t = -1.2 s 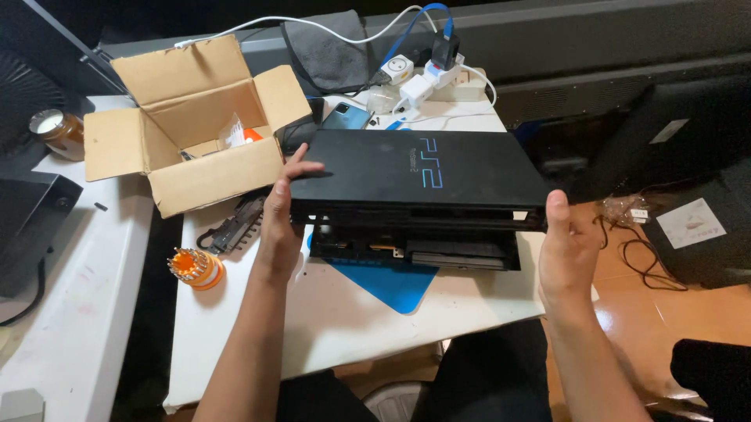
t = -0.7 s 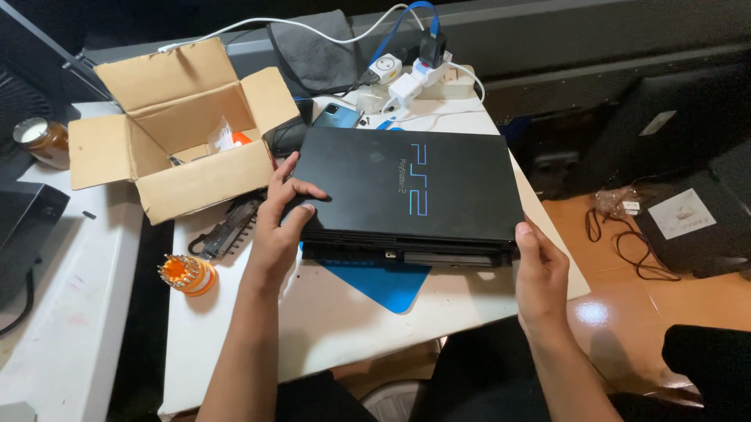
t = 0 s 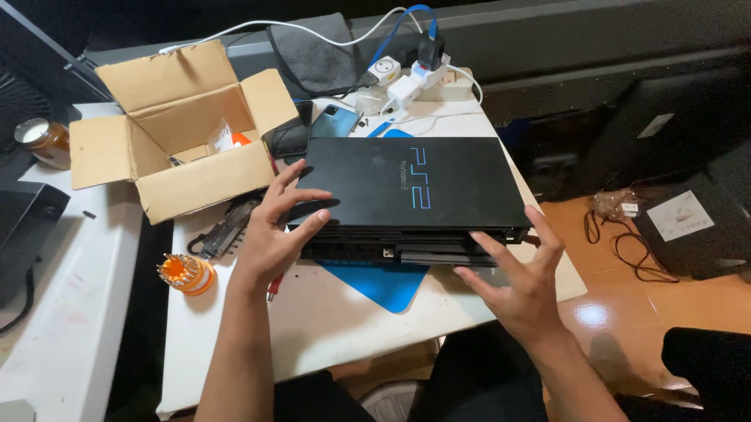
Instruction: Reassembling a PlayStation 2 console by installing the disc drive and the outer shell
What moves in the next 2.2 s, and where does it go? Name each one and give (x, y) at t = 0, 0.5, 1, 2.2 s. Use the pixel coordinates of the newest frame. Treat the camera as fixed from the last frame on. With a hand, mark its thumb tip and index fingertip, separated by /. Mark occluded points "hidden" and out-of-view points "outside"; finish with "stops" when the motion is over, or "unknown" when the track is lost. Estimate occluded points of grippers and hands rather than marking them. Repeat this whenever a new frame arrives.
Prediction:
left hand: (326, 217)/(327, 194) (352, 256)/(334, 205) (348, 242)/(334, 206) (297, 208)/(292, 183)
right hand: (459, 266)/(477, 237) (451, 262)/(481, 244) (450, 266)/(482, 244) (521, 222)/(524, 194)

